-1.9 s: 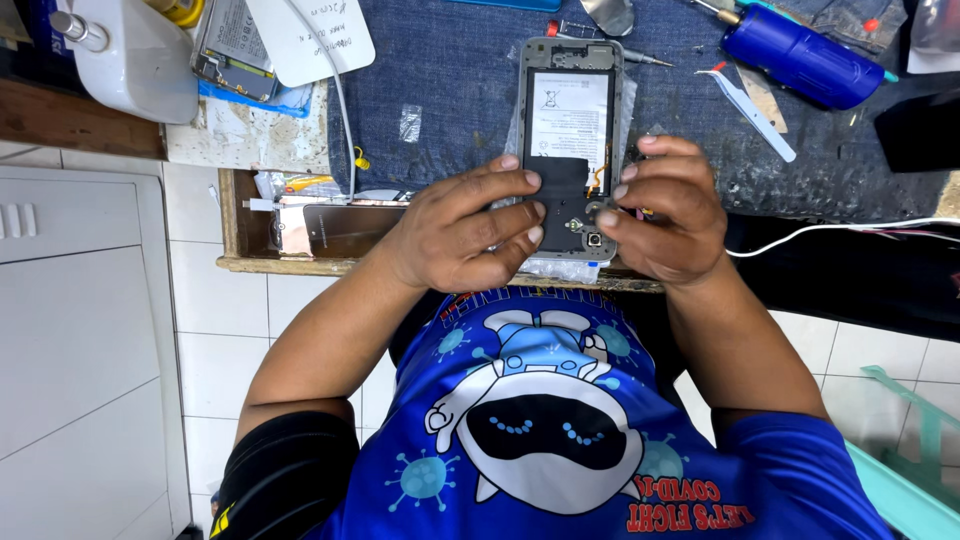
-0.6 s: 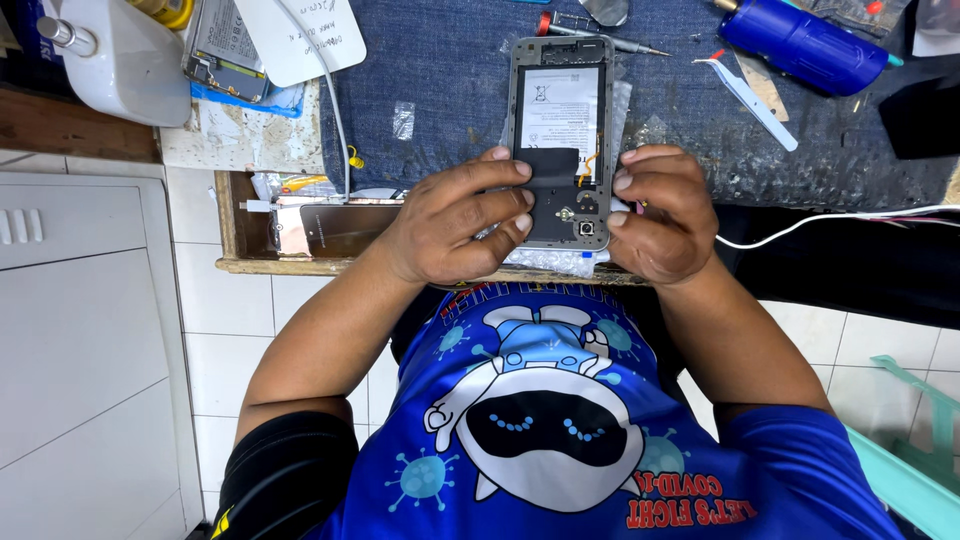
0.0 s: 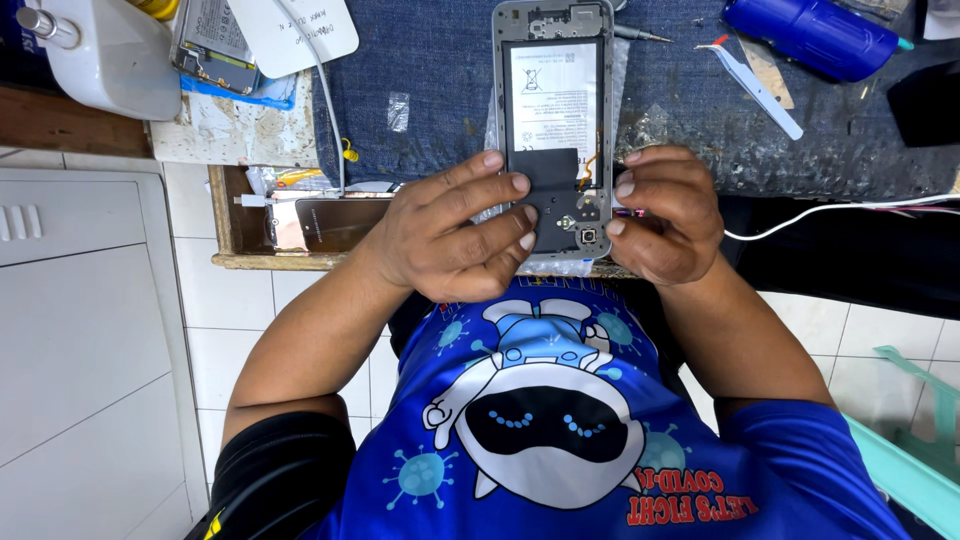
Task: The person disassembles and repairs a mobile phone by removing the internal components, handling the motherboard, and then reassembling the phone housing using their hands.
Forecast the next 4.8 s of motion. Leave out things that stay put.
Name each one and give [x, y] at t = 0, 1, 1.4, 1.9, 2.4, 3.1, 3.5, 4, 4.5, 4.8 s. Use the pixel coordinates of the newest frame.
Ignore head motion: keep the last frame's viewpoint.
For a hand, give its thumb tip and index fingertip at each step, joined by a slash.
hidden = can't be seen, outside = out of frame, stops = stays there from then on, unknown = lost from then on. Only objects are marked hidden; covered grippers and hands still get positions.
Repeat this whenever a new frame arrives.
opened gray smartphone: [554, 132] [568, 141] [536, 19] outside outside [570, 42] [556, 16] [553, 66] [554, 90] [556, 87]
bubble wrap pouch: [617, 112] [542, 228] [503, 25] outside outside [566, 61] outside [537, 7] [554, 44] [558, 43]
left hand: [529, 233]/[503, 247] [527, 192]/[538, 183] [498, 17]/outside [542, 41]/outside [618, 117]/outside [465, 29]/outside outside outside outside outside
right hand: [593, 220]/[614, 227] [586, 208]/[625, 209] [542, 106]/[584, 35] [625, 13]/outside [623, 19]/outside [630, 88]/[636, 8] [545, 119]/[562, 63] [567, 103]/[566, 83] [587, 114]/[574, 74] [581, 100]/[576, 68]

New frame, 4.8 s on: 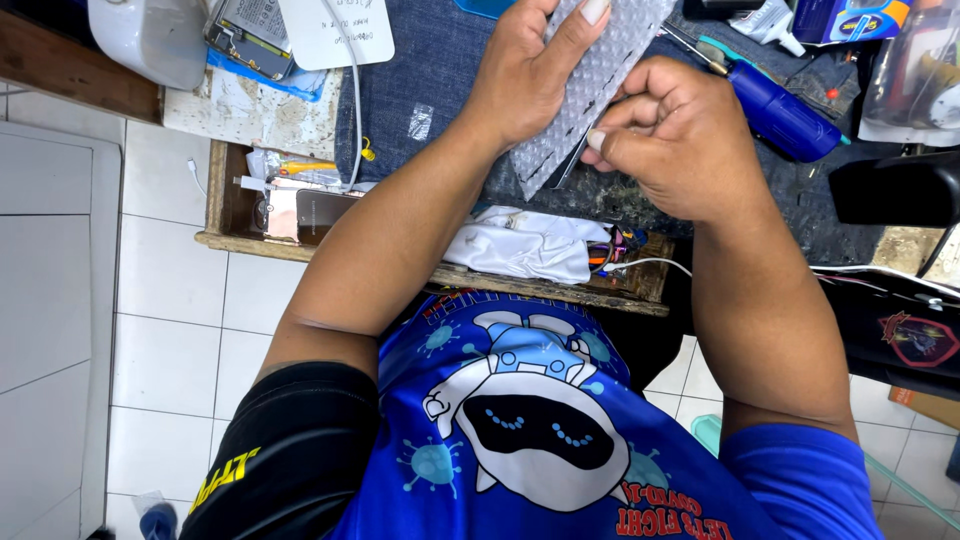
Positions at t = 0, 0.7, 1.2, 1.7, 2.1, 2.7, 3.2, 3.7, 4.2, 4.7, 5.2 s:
opened gray smartphone: [582, 120] [599, 131] [602, 133] [602, 131] [605, 136] [593, 132] [591, 123] [614, 55] [638, 45] [674, 109] [703, 143]
bubble wrap pouch: [588, 83] [612, 108] [628, 109] [633, 112] [635, 117] [615, 110] [598, 102] [547, 80] [556, 88] [595, 128] [612, 176]
left hand: [599, 12]/outside [618, 41]/[611, 51] [634, 49]/[628, 47] [645, 50]/[631, 46] [645, 52]/[640, 44] [627, 30]/[624, 45] [603, 15]/[608, 26] [577, 14]/outside [587, 45]/outside [630, 161]/[660, 39] [657, 207]/[698, 101]
right hand: [603, 133]/[602, 106] [602, 158]/[586, 103] [599, 164]/[580, 113] [604, 165]/[587, 129] [605, 175]/[581, 140] [597, 168]/[605, 92] [585, 152]/[601, 110] [612, 86]/outside [660, 61]/outside [695, 161]/[721, 125] [713, 165]/[744, 134]

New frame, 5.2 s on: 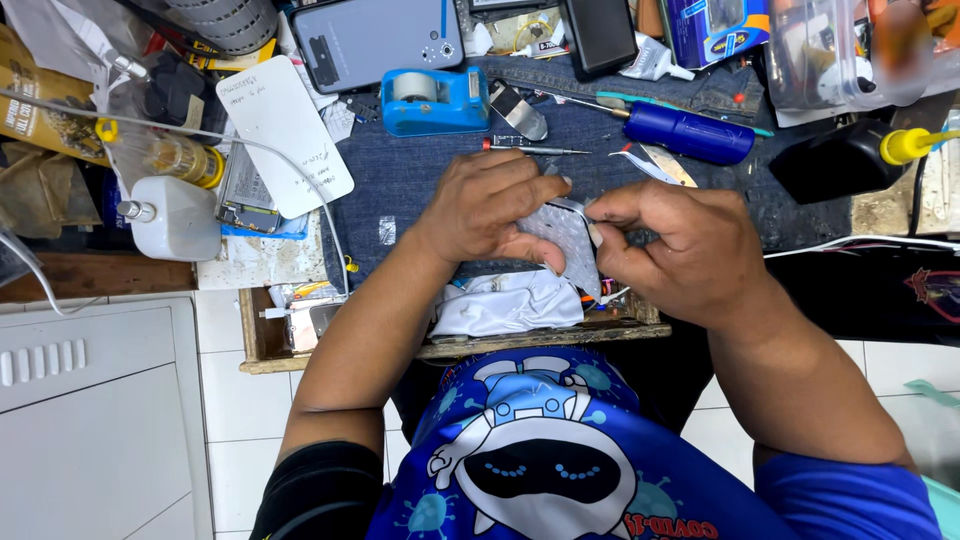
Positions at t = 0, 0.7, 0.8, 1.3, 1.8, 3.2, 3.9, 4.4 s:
opened gray smartphone: [578, 220] [576, 235] [559, 228] [524, 220] [514, 215] [491, 210] [508, 211] [507, 220]
bubble wrap pouch: [562, 243] [580, 257] [559, 246] [483, 238] [469, 223] stops
left hand: [566, 276]/[563, 190] [563, 263]/[568, 205] [543, 255]/[539, 199] [465, 274]/[454, 208] [506, 239]/[453, 147] [515, 225]/[437, 148] [527, 219]/[417, 141] [522, 226]/[425, 143]
right hand: [589, 237]/[600, 209] [610, 264]/[616, 249] [608, 263]/[614, 249] [596, 273]/[585, 242] [580, 261]/[568, 229] [460, 176]/[456, 153] [449, 169]/[450, 149] [529, 238]/[522, 212]

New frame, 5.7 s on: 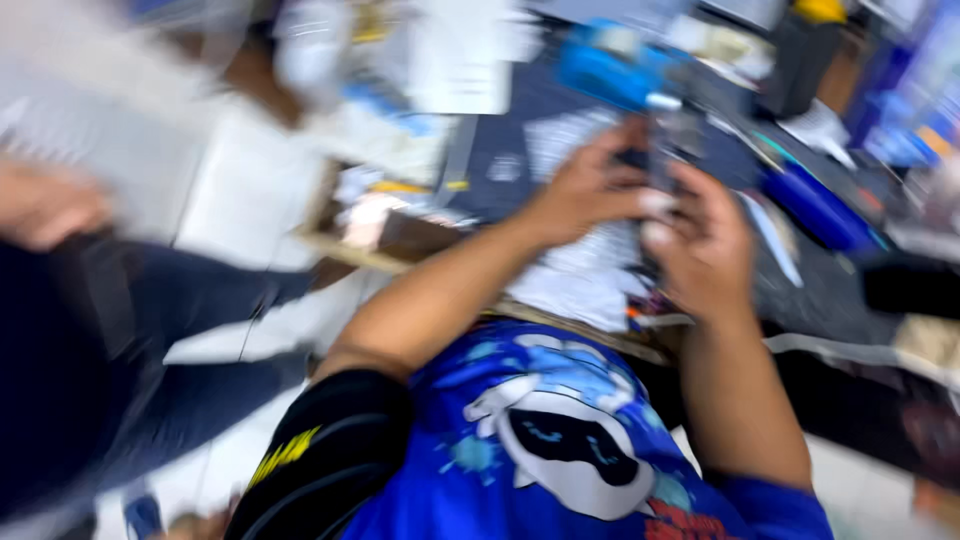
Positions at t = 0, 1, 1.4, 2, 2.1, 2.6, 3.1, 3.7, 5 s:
opened gray smartphone: [663, 172] [680, 179] [676, 184] [677, 179] [678, 178] [680, 180] [679, 181] [678, 183] [736, 166]
left hand: [645, 205]/[646, 128] [673, 222]/[681, 150] [670, 206]/[679, 153] [671, 191]/[682, 162] [671, 191]/[682, 163] [672, 194]/[683, 162] [665, 198]/[684, 168] [657, 206]/[683, 182] [725, 216]/[739, 103]
right hand: [653, 234]/[676, 173] [690, 239]/[700, 191] [698, 231]/[702, 186] [708, 217]/[697, 185] [711, 217]/[698, 184] [710, 221]/[701, 183] [710, 223]/[700, 189] [710, 228]/[699, 190] [747, 231]/[730, 168]

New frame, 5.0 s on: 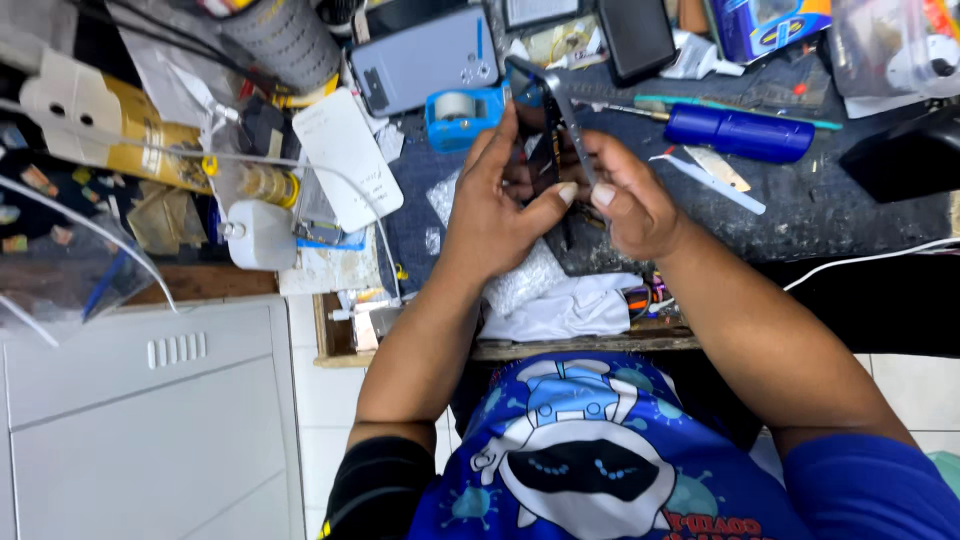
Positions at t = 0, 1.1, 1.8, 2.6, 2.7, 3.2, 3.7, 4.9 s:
opened gray smartphone: [552, 143] [557, 168] [556, 166] [561, 180] [559, 181] [556, 184] [534, 160] [518, 153]
left hand: [566, 191]/[512, 96] [578, 222]/[530, 113] [572, 225]/[526, 126] [568, 233]/[529, 134] [570, 234]/[530, 136] [565, 235]/[528, 132] [532, 230]/[516, 142] [533, 235]/[521, 146]
right hand: [599, 191]/[563, 141] [596, 179]/[583, 132] [590, 161]/[568, 108] [556, 117]/[559, 117] [548, 115]/[558, 118] [567, 162]/[537, 81] [566, 168]/[548, 81] [521, 182]/[530, 155]

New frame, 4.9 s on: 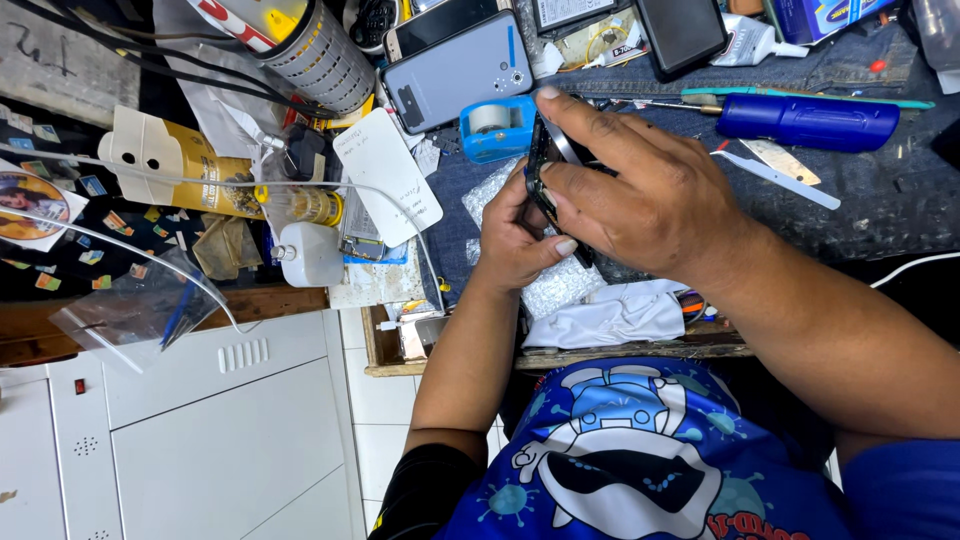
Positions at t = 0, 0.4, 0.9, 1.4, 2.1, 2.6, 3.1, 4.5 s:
opened gray smartphone: [549, 168] [547, 168] [545, 168] [544, 160] [523, 172] [487, 176] [479, 173] [494, 230]
left hand: [569, 245]/[555, 159] [571, 245]/[555, 156] [569, 243]/[554, 152] [573, 240]/[550, 152] [532, 235]/[517, 164] [488, 231]/[493, 157] [486, 226]/[487, 156] [456, 257]/[425, 213]
right hand: [550, 197]/[556, 172] [558, 198]/[556, 170] [553, 192]/[556, 170] [551, 191]/[554, 173] [621, 165]/[621, 153] [596, 187]/[590, 168] [516, 255]/[512, 181] [551, 228]/[559, 204]

